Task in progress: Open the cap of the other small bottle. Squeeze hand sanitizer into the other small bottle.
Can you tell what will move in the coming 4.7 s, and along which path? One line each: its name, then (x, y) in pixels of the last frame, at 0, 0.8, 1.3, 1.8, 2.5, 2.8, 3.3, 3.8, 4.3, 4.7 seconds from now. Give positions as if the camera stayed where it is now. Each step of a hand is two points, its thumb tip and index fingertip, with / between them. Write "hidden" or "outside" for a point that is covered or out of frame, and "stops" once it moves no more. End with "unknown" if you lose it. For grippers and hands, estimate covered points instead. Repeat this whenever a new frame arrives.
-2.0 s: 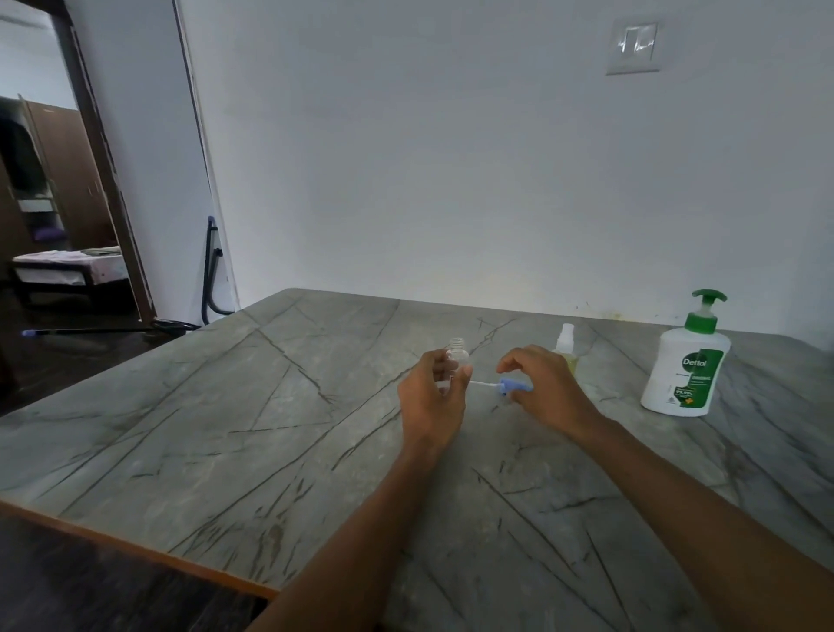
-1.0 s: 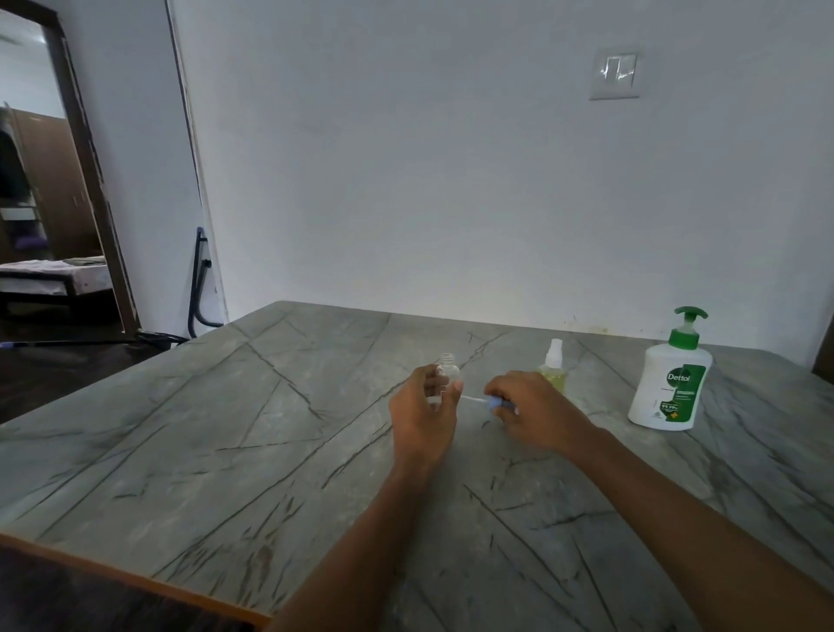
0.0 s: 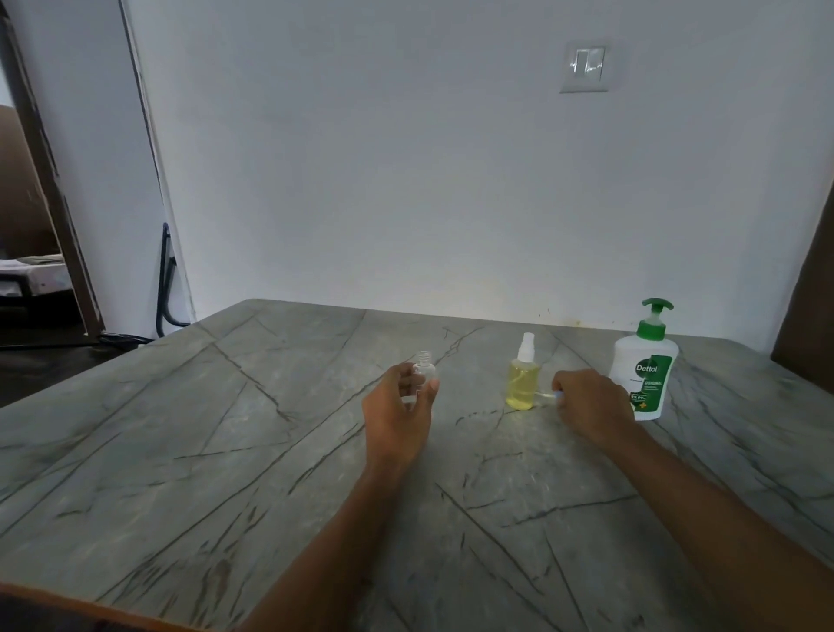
small clear plastic bottle: (421, 379) (424, 380) (474, 390) (471, 388) (471, 392) (473, 394) (481, 392) (496, 395) stops
white and green Dettol pump bottle: (644, 371) (644, 371) (648, 372) (656, 389) (687, 432) (683, 432) (677, 427) (629, 429) (604, 431) (596, 433)
left hand: (432, 378)/(412, 362) (435, 380)/(413, 362) (490, 397)/(466, 372) (486, 396)/(466, 372) (484, 398)/(466, 374) (485, 399)/(468, 376) (493, 398)/(475, 372) (515, 404)/(499, 371) (515, 401)/(501, 367) (513, 397)/(498, 367)
right hand: (566, 392)/(559, 391) (610, 362)/(603, 336) (640, 374)/(671, 287) (635, 381)/(662, 304) (703, 341)/(688, 336) (691, 337)/(690, 337) (629, 425)/(687, 328) (575, 431)/(571, 338) (550, 438)/(531, 343) (543, 448)/(531, 340)

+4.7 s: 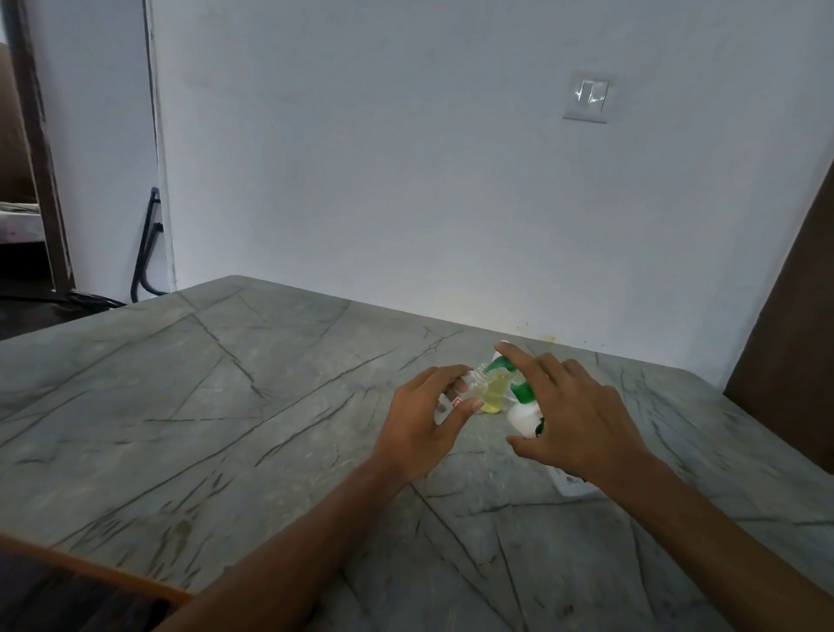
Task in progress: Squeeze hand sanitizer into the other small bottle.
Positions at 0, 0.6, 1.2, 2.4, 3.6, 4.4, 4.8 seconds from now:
right hand: (503, 448)/(505, 344) (502, 439)/(509, 347) (497, 433)/(510, 361) (498, 428)/(512, 354) (496, 433)/(516, 345) (498, 429)/(518, 351) (503, 437)/(515, 349)

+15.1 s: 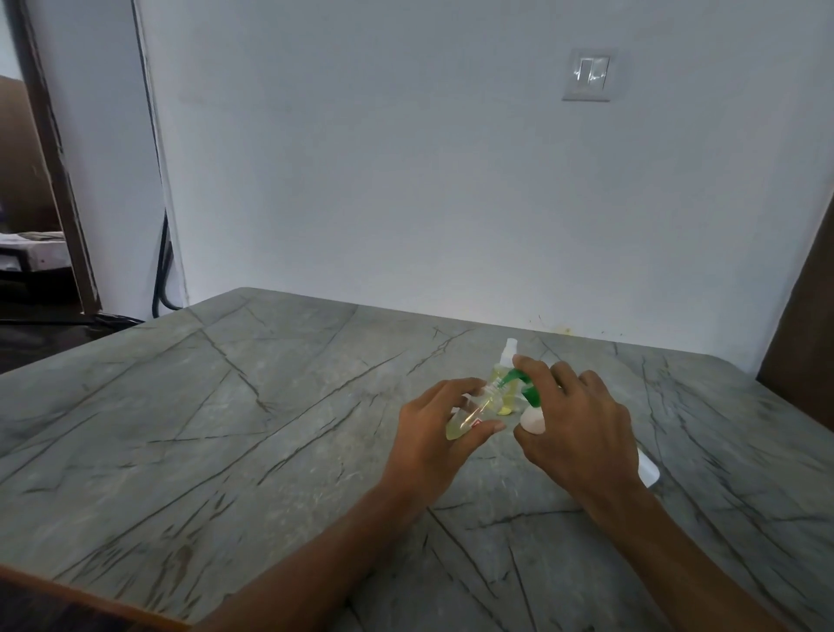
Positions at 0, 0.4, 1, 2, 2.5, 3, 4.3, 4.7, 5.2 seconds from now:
right hand: (514, 437)/(526, 361) (518, 430)/(524, 346) (516, 435)/(526, 352) (517, 442)/(524, 344) (514, 441)/(528, 358) (518, 436)/(527, 351) (517, 440)/(525, 349) (515, 437)/(523, 348) (520, 440)/(528, 354)

